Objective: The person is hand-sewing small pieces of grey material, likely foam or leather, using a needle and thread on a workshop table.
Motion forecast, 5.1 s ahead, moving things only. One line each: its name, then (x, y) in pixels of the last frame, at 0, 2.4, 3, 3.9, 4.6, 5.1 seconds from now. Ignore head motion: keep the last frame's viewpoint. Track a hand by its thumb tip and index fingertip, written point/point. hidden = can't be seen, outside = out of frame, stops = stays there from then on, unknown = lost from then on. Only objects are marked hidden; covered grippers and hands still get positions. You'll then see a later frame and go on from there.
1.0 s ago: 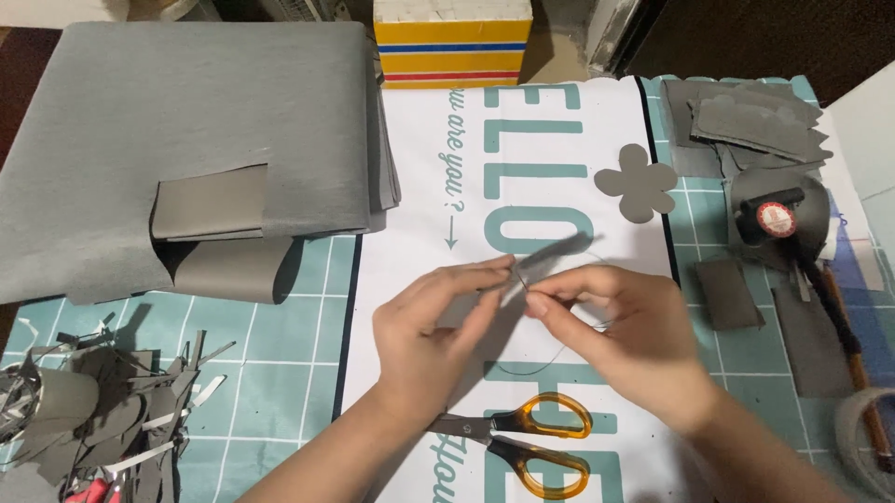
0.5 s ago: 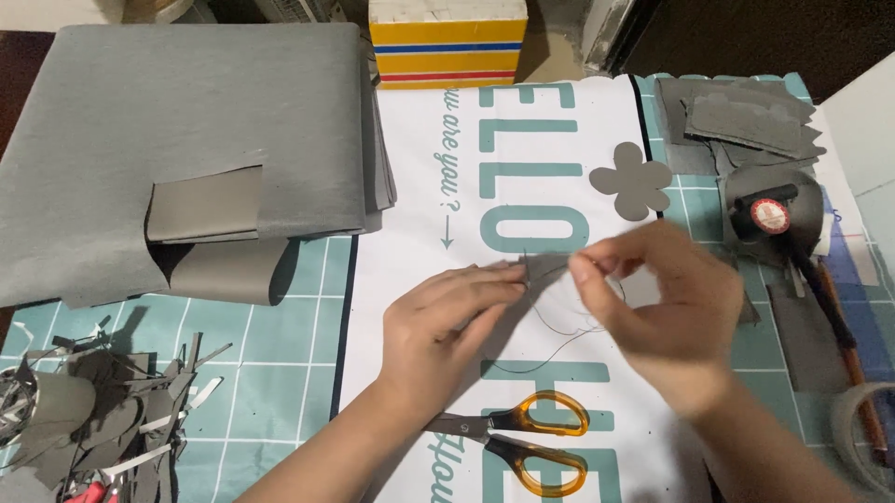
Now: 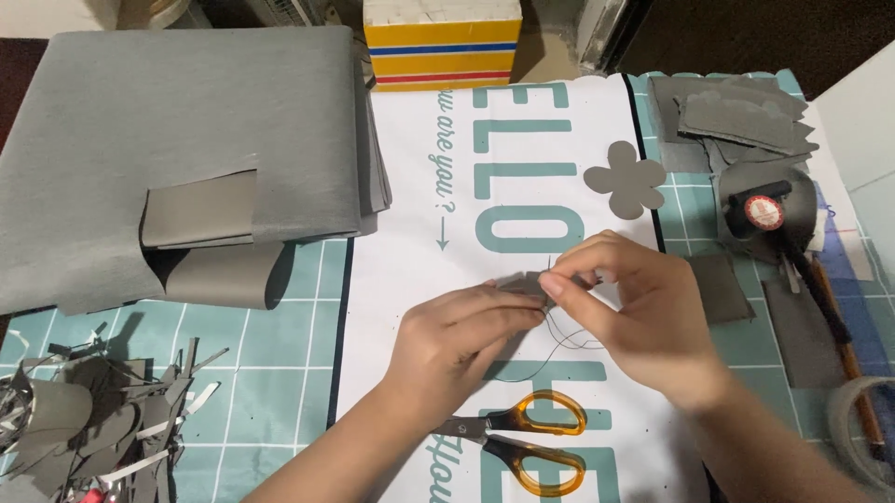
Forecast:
grey scalloped fabric piece: (526, 285) (530, 297) (553, 334) (554, 334) (535, 300) (496, 283)
sewing needle with thread: (548, 268) hidden (550, 292) (538, 292) hidden hidden
left hand: (522, 321)/(537, 321) (481, 274)/(485, 266) (511, 303)/(514, 294) (511, 302)/(513, 293) (478, 274)/(483, 266) (446, 251)/(452, 252)
right hand: (550, 282)/(553, 287) outside (557, 290)/(536, 276) (544, 295)/(534, 287) (653, 234)/(648, 208) outside

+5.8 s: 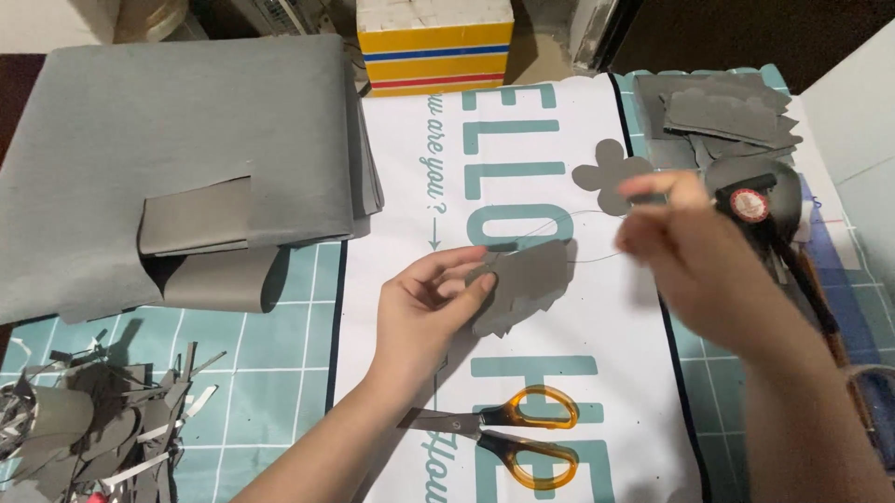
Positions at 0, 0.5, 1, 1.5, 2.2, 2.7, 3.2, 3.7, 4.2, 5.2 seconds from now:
grey scalloped fabric piece: (517, 285) (522, 295) (514, 299) (515, 301) (526, 269) (516, 285) (433, 332) (435, 338) (434, 343) (515, 364)
sewing needle with thread: (624, 207) (543, 259) (518, 274) (519, 269) (516, 279) (645, 181) (492, 311) (495, 304) (492, 303) (512, 294)
left hand: (487, 283)/(487, 253) (491, 278)/(496, 268) (487, 275)/(493, 268) (494, 286)/(496, 266) (502, 298)/(507, 288) (465, 260)/(475, 247) (476, 305)/(502, 304) (478, 297)/(504, 301) (476, 292)/(501, 301) (497, 295)/(500, 300)
right hand: (635, 220)/(633, 262) (567, 267)/(539, 256) (534, 282)/(537, 277) (535, 278)/(535, 272) (524, 287)/(525, 285) (646, 189)/(653, 187) (501, 318)/(498, 310) (511, 308)/(504, 302) (511, 309)/(502, 301) (521, 306)/(525, 301)

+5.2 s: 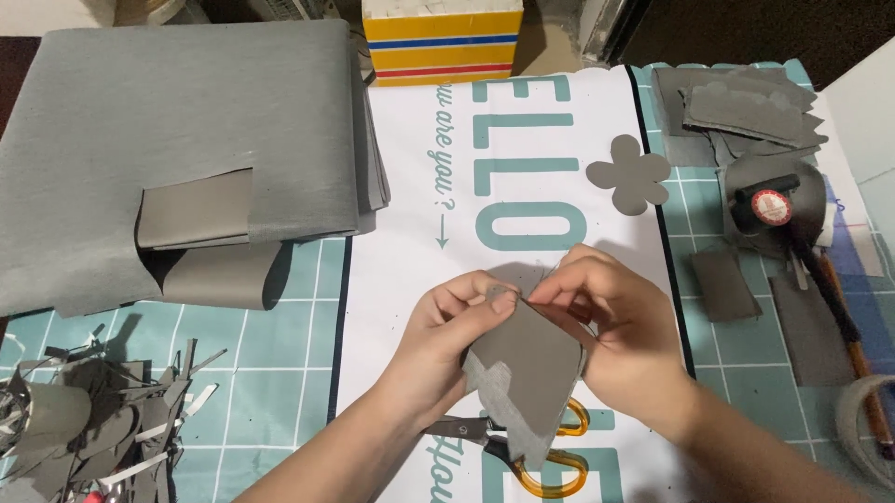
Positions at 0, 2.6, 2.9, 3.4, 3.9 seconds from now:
grey scalloped fabric piece: (526, 370) (533, 295) (522, 299) (498, 301) (517, 300)
sewing needle with thread: (523, 296) hidden (543, 276) (504, 311) (520, 281)
left hand: (508, 298)/(511, 303) (509, 279)/(505, 270) (497, 280)/(495, 277) (489, 275)/(479, 262) (496, 286)/(496, 262)

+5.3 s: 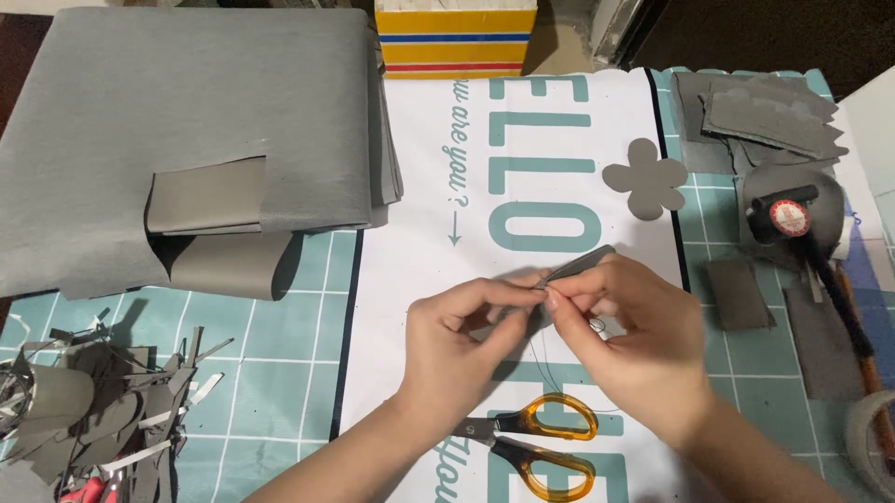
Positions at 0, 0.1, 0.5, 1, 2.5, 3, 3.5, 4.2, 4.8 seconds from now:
grey scalloped fabric piece: (557, 277) (549, 274) (561, 279) (556, 301) (563, 313) (562, 314) (561, 315) (537, 294) (538, 295)
sewing needle with thread: (544, 286) (533, 282) (544, 287) (573, 287) hidden hidden hidden (545, 276) (545, 273)
left hand: (523, 309)/(540, 299) (516, 299)/(528, 291) (523, 310)/(540, 303) (555, 335)/(568, 336) (513, 285)/(522, 270) (516, 284)/(524, 271) (522, 296)/(526, 271) (509, 282)/(515, 262) (514, 286)/(517, 264)
right hand: (557, 293)/(553, 300) (550, 298)/(549, 297) (561, 296)/(559, 300) (583, 275)/(586, 285) unknown

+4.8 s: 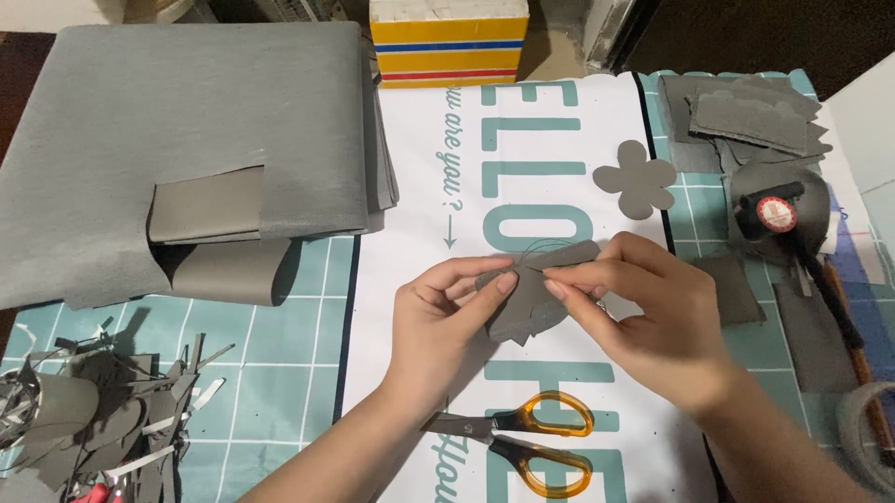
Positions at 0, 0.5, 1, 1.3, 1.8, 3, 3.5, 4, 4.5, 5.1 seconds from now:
grey scalloped fabric piece: (531, 292) (536, 266) (540, 275) (500, 248) (462, 347) (463, 351) (544, 340) (550, 360) (547, 339) (535, 325)
sewing needle with thread: (537, 271) (536, 277) (533, 282) (572, 253) (508, 322) (512, 310) (537, 285) (537, 299) stops
left hand: (507, 284)/(511, 262) (514, 295)/(518, 278) (511, 292)/(516, 275) (475, 260)/(474, 241) (502, 303)/(514, 306) (496, 300)/(520, 308) (510, 283)/(513, 293) (524, 298)/(518, 303) (509, 285)/(506, 289) (518, 291)/(518, 284)
right hand: (558, 279)/(552, 279) (556, 287)/(546, 288) (545, 293)/(542, 292) (585, 275)/(581, 280) (526, 341)/(520, 332) (530, 318)/(524, 313) (569, 306)/(548, 291) (540, 326)/(546, 308) (536, 320)/(537, 265) (542, 296)/(541, 285)

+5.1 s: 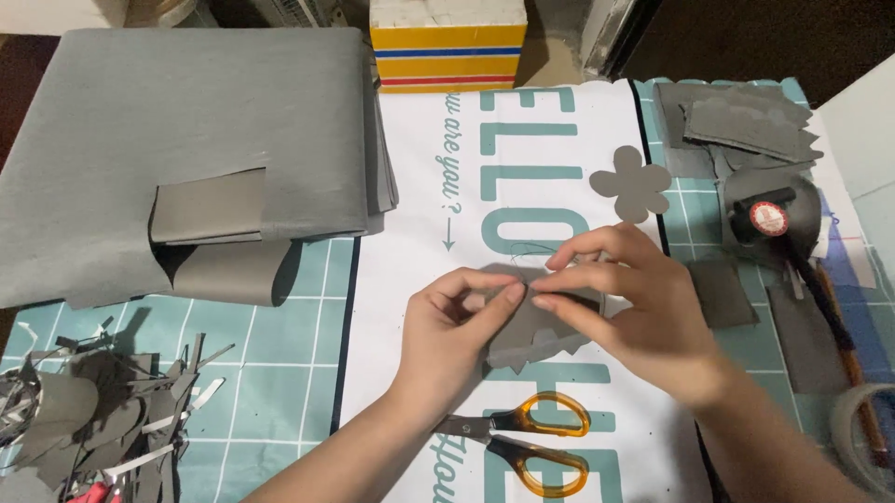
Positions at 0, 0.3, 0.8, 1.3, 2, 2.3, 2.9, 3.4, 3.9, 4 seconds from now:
grey scalloped fabric piece: (534, 324) (554, 336) (536, 293) (532, 291) (515, 294) (517, 296) (527, 296) (530, 275) stops
sewing needle with thread: (533, 293) (581, 283) hidden hidden (521, 306) (521, 299) (532, 276) (531, 281) stops
left hand: (518, 290)/(518, 284) (530, 306)/(528, 300) (508, 291)/(499, 279) (497, 275)/(499, 252) (497, 270)/(503, 261) (500, 279)/(500, 267) (510, 290)/(513, 266) (510, 298)/(511, 259) (508, 295)/(515, 286) (510, 297)/(517, 288)
right hand: (541, 296)/(541, 285) (600, 262)/(593, 274) unknown

